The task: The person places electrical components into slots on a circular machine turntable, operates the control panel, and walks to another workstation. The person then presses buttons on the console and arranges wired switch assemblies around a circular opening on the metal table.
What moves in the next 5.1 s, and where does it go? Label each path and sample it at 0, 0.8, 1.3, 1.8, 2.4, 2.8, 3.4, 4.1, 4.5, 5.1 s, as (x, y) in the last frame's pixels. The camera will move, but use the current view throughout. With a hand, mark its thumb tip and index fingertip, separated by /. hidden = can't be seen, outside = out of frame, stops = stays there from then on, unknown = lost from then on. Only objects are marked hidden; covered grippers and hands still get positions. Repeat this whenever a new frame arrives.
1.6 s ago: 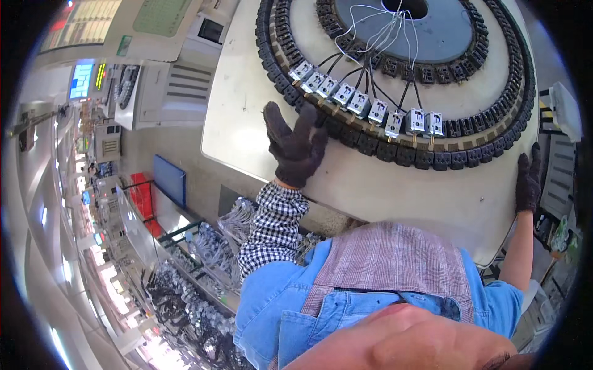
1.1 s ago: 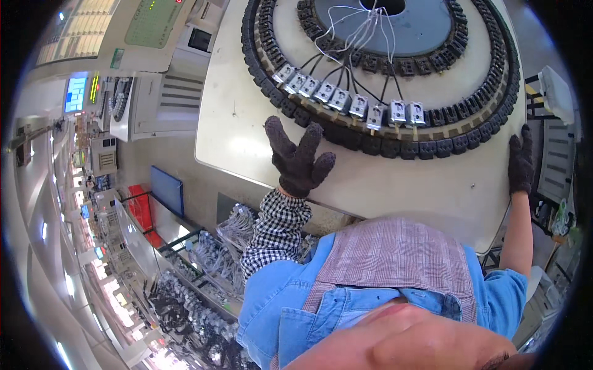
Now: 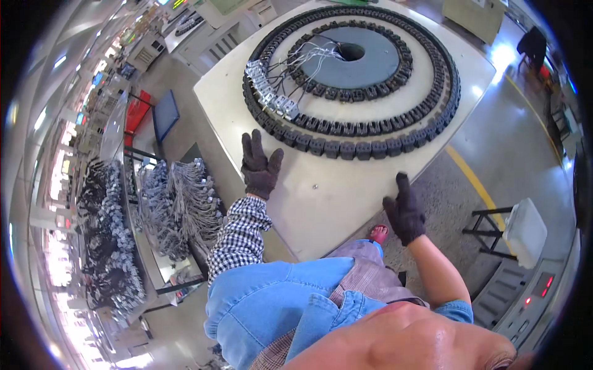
left hand: (281, 155)/(257, 134) (282, 168)/(250, 178) (326, 172)/(300, 190) (349, 191)/(333, 216) (432, 106)/(433, 124) (432, 101)/(433, 115) (432, 104)/(432, 117) (434, 103)/(432, 112) stops
right hand: (386, 202)/(400, 177) (488, 152)/(484, 132) (488, 95)/(481, 79) (444, 27)/(435, 20) (354, 3)/outside (339, 3)/outside (334, 5)/outside stops

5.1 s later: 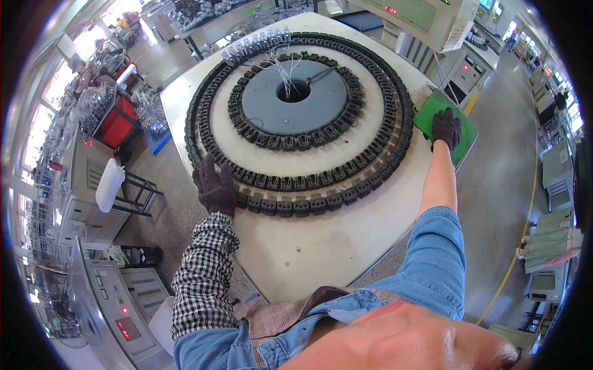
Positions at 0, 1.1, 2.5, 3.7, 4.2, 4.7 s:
black computer mouse: (446, 119) (445, 121) (107, 164) (449, 126) (447, 120) (446, 120)
left hand: (225, 168)/(211, 157) (224, 168)/(209, 159) (146, 196)/(147, 189) (219, 163)/(200, 155) (214, 165)/(197, 157) (214, 166)/(198, 157)
right hand: (437, 115)/(448, 107) (436, 112)/(450, 108) (106, 179)/(114, 169) (435, 117)/(446, 111) stops

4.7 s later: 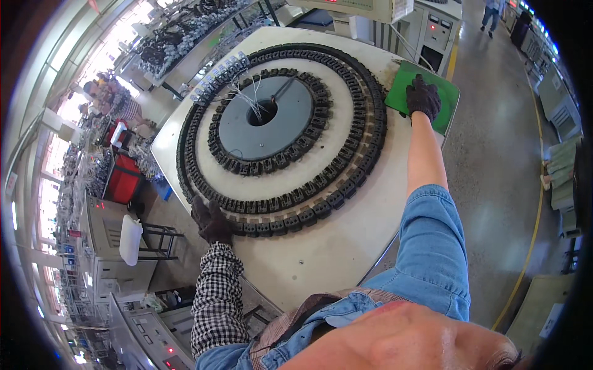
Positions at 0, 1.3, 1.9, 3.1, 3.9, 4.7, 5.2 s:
left hand: (212, 203)/(197, 198) (214, 202)/(198, 198) (215, 201)/(199, 198) (219, 197)/(202, 194) (160, 253)/(162, 244) (148, 255)/(149, 252) (137, 247)/(136, 243)
right hand: (409, 89)/(419, 76) (410, 90)/(419, 79) (411, 89)/(420, 79) (400, 93)/(409, 75) (150, 241)/(140, 232) (130, 192)/(128, 189) (123, 178)/(124, 173)

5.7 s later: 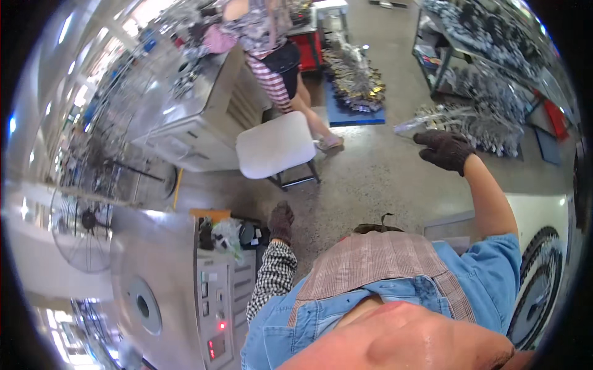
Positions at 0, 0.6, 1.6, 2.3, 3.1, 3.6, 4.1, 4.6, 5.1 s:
left hand: (283, 203)/(286, 203) (378, 149)/(379, 150) (455, 89)/(458, 88) (514, 99)/(514, 100) (561, 122)/(561, 121) (571, 124)/(571, 124) (571, 130)/(571, 129) unknown
right hand: (427, 155)/(421, 138) (488, 175)/(486, 163) (513, 138)/(514, 137) (551, 144)/(550, 146) (573, 178)/(572, 180) (577, 175)/(576, 175) unknown

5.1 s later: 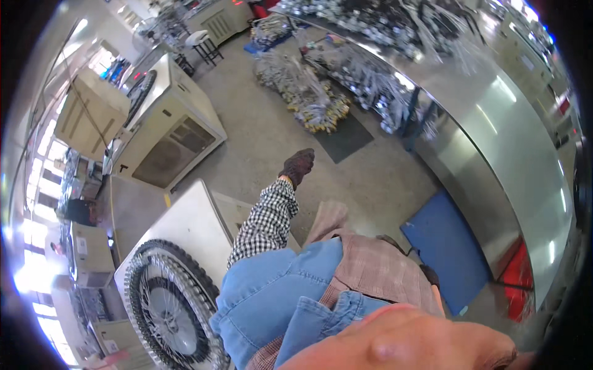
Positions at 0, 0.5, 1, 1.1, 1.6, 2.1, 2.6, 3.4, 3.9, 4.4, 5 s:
left hand: (311, 159)/(314, 152) (231, 123)/(232, 122) (191, 102)/(193, 104) (183, 107)/(184, 109) (189, 46)/(192, 47) (183, 42)/(184, 43) (190, 34)/(189, 35) (202, 23)/(203, 22) (198, 4)/(198, 2) (187, 14)/(188, 12) (196, 7)/(196, 5)
right hand: (417, 269)/(419, 265) (371, 159)/(374, 159) (327, 97)/(332, 97) (291, 75)/(295, 76) (285, 70)/(292, 72) (245, 45)/(250, 46) (242, 50)/(245, 51) (250, 35)/(252, 36) (246, 42)/(248, 44) (218, 32)/(222, 34) (229, 24)/(232, 25)

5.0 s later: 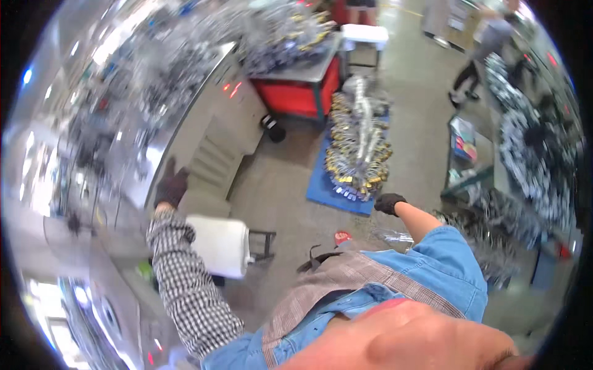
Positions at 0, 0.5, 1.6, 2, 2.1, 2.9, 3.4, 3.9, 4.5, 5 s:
dark knit work glove: hidden hidden (149, 320) (152, 307) stops
left hand: (183, 176)/(174, 161) (194, 307)/(187, 293) (174, 354)/(177, 352) (165, 345)/(171, 341) stops
right hand: (376, 213)/(377, 209) (239, 275)/(239, 275) (136, 315)/(135, 312) (136, 300)/(133, 297) stops

